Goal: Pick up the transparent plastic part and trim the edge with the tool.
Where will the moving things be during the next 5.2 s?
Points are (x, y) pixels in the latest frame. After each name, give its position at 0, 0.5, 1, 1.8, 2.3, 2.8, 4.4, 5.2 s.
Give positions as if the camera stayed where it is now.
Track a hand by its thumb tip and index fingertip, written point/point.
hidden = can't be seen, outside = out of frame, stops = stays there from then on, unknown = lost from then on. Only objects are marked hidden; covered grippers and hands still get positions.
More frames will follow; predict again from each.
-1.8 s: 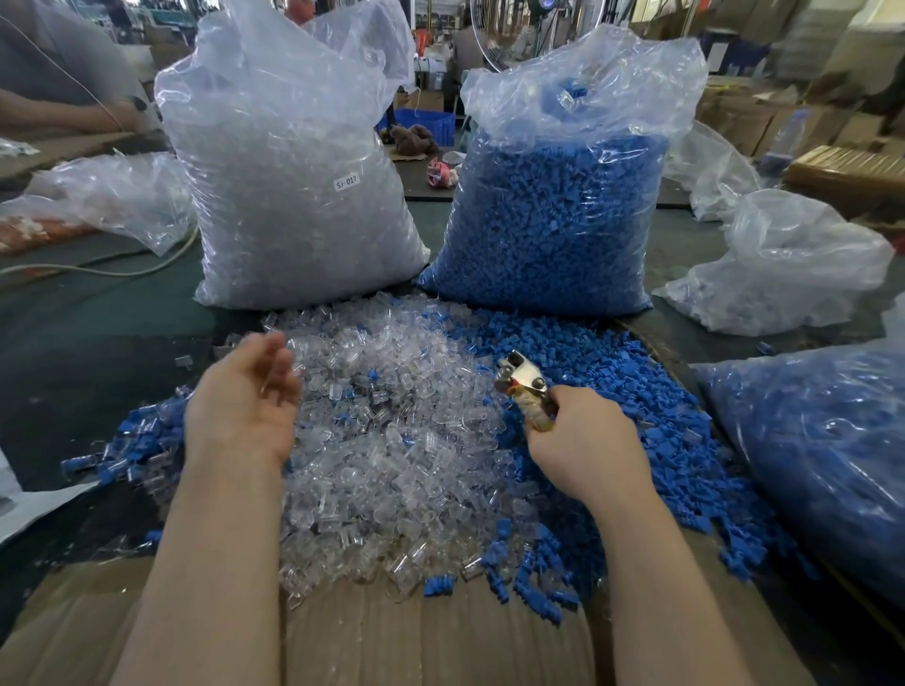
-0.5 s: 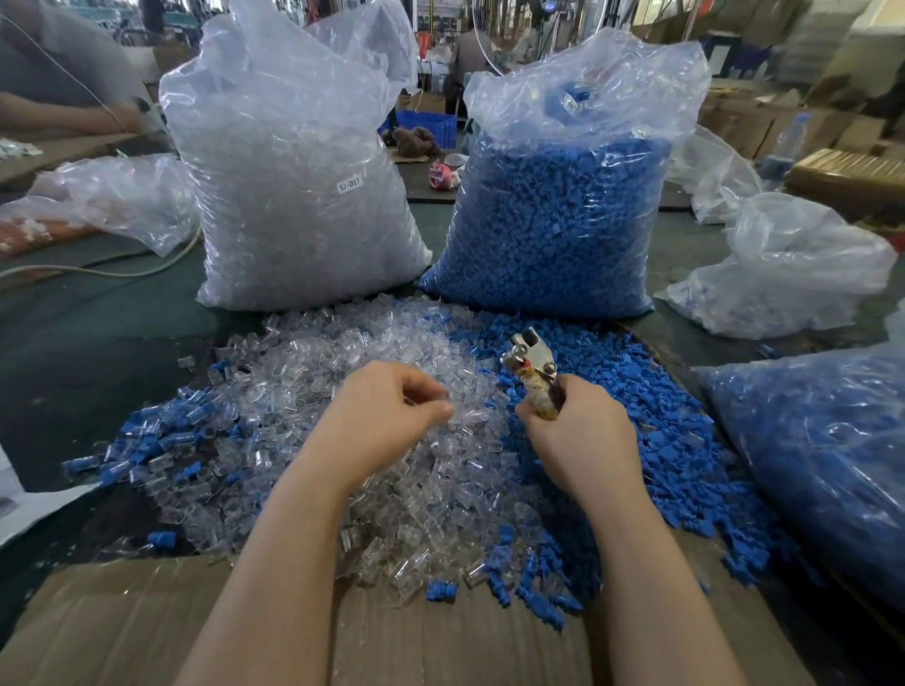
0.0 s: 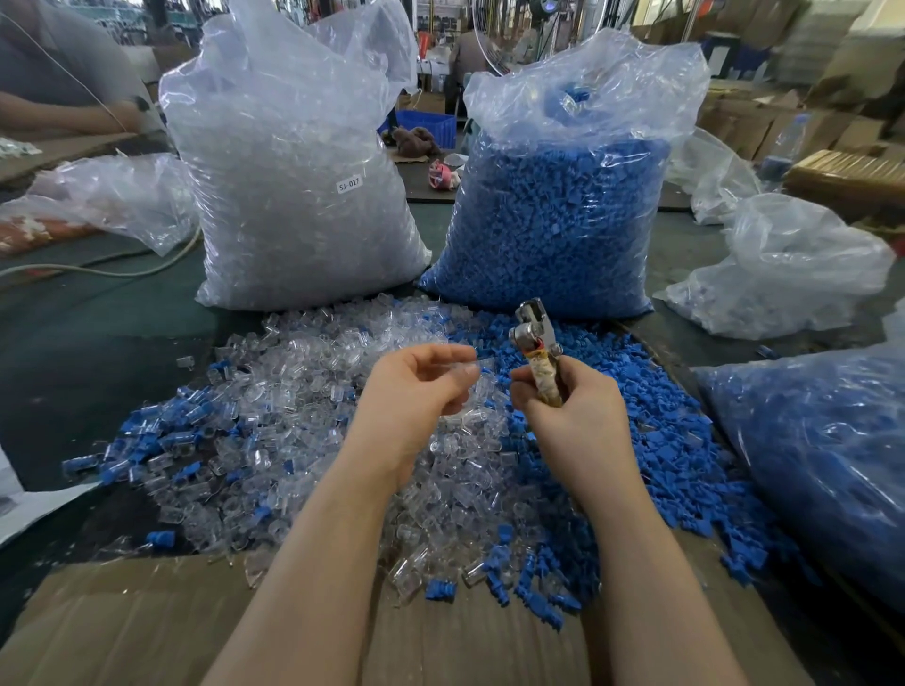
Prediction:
metal pliers with taped handle: (539, 349) (542, 337) (534, 334) (528, 335) (516, 359) (498, 377) (534, 399) (520, 408)
left hand: (474, 368)/(476, 356) (475, 358)/(465, 356) (481, 363)/(477, 357) (489, 369)/(494, 359) (466, 356)/(467, 350) (459, 355)/(465, 351) (237, 330)/(249, 327) (431, 428)/(451, 431)
right hand: (514, 383)/(513, 382) (505, 364)/(516, 379) (500, 361)/(513, 369) (498, 371)/(499, 375) (499, 409)/(493, 394) (496, 427)/(492, 415) (535, 427)/(549, 434) (522, 426)/(538, 437)

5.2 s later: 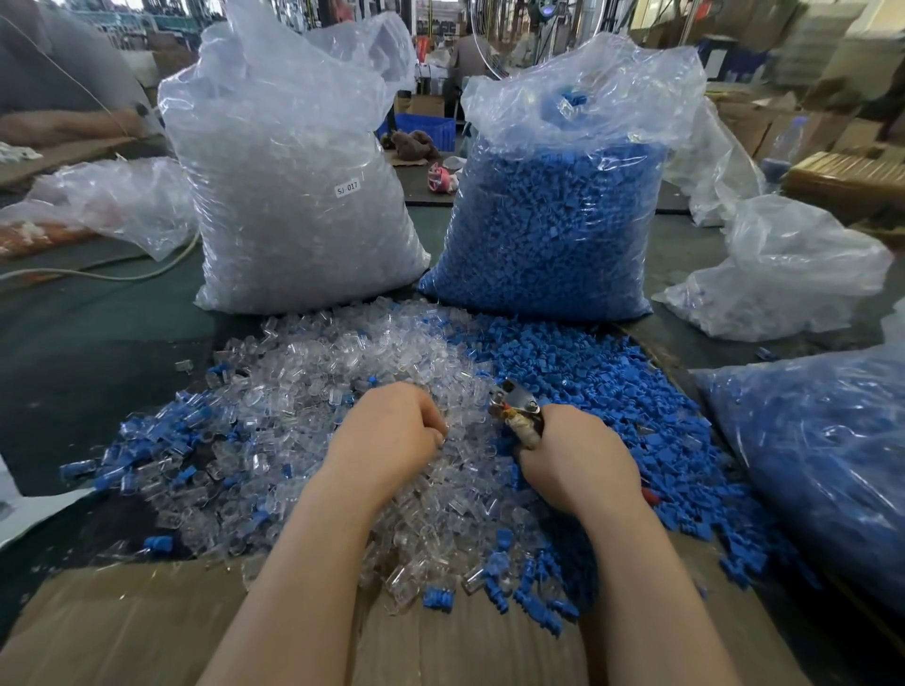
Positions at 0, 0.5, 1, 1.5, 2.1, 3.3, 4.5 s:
metal pliers with taped handle: (518, 412) (525, 387) (536, 360) (535, 356) (543, 348) (542, 340) (525, 368)
left hand: (429, 431)/(448, 435) (452, 406)/(439, 418) (450, 400)/(448, 395) (453, 426)/(451, 405) (451, 434)/(457, 418) (490, 385)/(485, 379) (471, 367)/(470, 368)
right hand: (520, 429)/(536, 440) (517, 414)/(538, 423) (507, 392)/(518, 393) (514, 380)/(511, 391) (516, 369)/(521, 385) (510, 361)/(518, 375) (509, 406)/(507, 400)

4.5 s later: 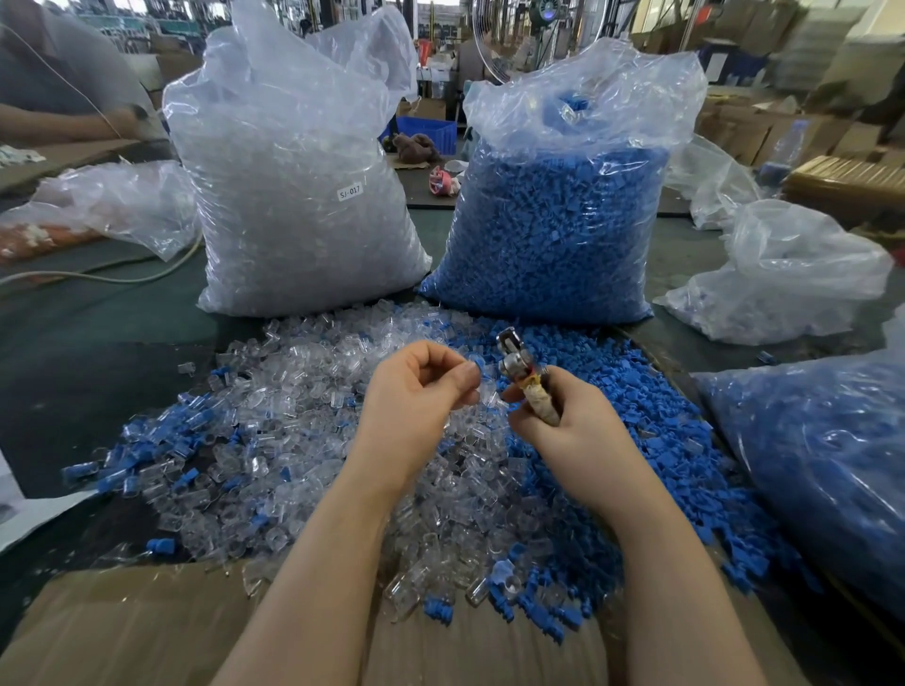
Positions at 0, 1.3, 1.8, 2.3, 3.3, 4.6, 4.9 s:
metal pliers with taped handle: (525, 372) (502, 386) (546, 387) (532, 405) (524, 416) (535, 355) (537, 352)
left hand: (472, 370)/(470, 372) (450, 366)/(453, 362) unknown
right hand: (509, 410)/(507, 403) (505, 425)/(505, 423) (549, 413)/(561, 423) (534, 429)/(550, 432) (540, 451)/(546, 452) (495, 387)/(506, 385) (492, 382)/(512, 385)

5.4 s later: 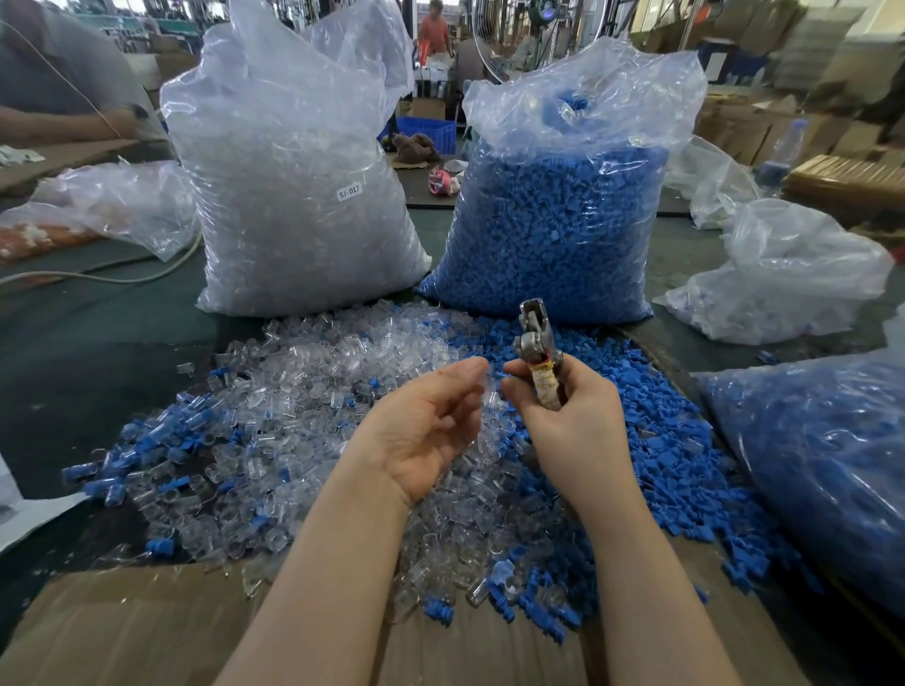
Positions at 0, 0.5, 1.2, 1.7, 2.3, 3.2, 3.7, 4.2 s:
metal pliers with taped handle: (539, 349) (547, 346) (536, 349) (529, 372) (520, 383) (520, 383) (541, 396) (536, 411)
small transparent plastic part: (486, 368) (490, 370) (502, 370) (489, 362) (491, 363) (455, 350) hidden hidden
left hand: (487, 372)/(490, 371) (489, 380)/(484, 372) (499, 376)/(502, 361) (486, 370)/(486, 361) (487, 372)/(488, 361) (445, 361)/(443, 351) unknown
right hand: (500, 381)/(506, 375) (508, 370)/(519, 381) (513, 380)/(517, 387) (512, 406)/(512, 401) (518, 430)/(507, 408) (519, 425)/(520, 419) (548, 424)/(557, 429) (538, 432)/(553, 432)

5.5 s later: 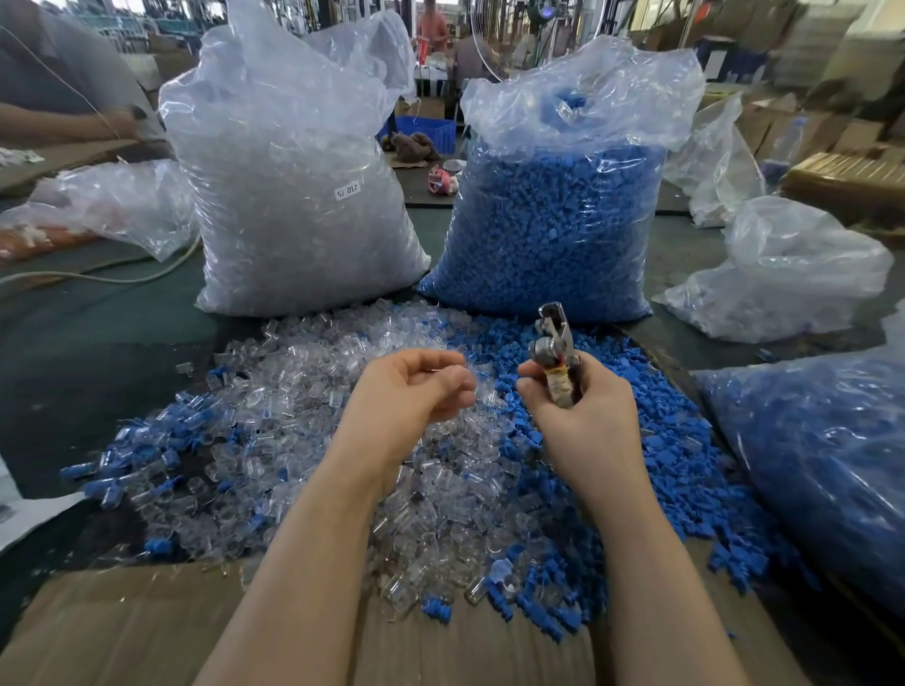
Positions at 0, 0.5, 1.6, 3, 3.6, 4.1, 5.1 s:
metal pliers with taped handle: (556, 352) (554, 348) (551, 346) (516, 379) (510, 385) stops
small transparent plastic part: (471, 372) (474, 368) (500, 367) (481, 357) (480, 365) stops
left hand: (461, 373)/(463, 363) (472, 371)/(461, 360) (506, 379)/(494, 363) (479, 367)/(479, 356) (476, 374)/(475, 361) (473, 377)/(475, 364) (468, 373)/(469, 362)
right hand: (519, 379)/(522, 374) (512, 375)/(519, 367) (510, 370)/(525, 369) (497, 414)/(497, 400) (506, 428)/(495, 412) (507, 432)/(498, 421) (506, 424)/(499, 414)

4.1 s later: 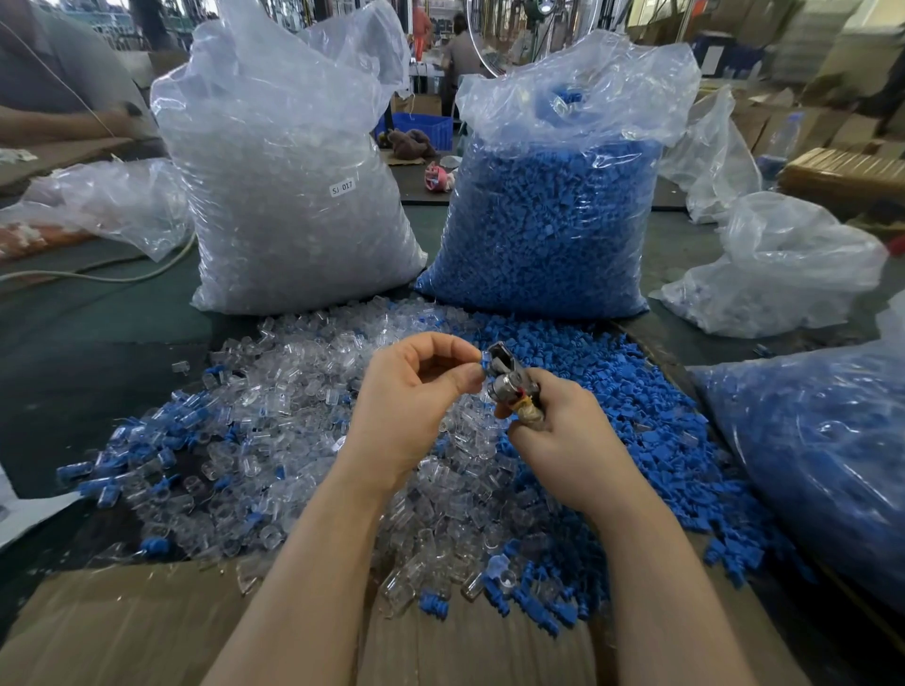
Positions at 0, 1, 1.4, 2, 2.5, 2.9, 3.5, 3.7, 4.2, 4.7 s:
metal pliers with taped handle: (513, 383) (511, 381) (525, 381) (516, 382) (476, 377) (542, 357) (528, 387) (531, 380) (545, 354) (529, 342)
right hand: (513, 428)/(504, 417) (512, 420)/(505, 410) (522, 414)/(534, 413) (515, 414)/(527, 409) (503, 426)/(501, 379) (553, 408)/(575, 399) (545, 432)/(560, 435) (550, 428)/(558, 426) (528, 391)/(546, 402) (518, 391)/(513, 390)

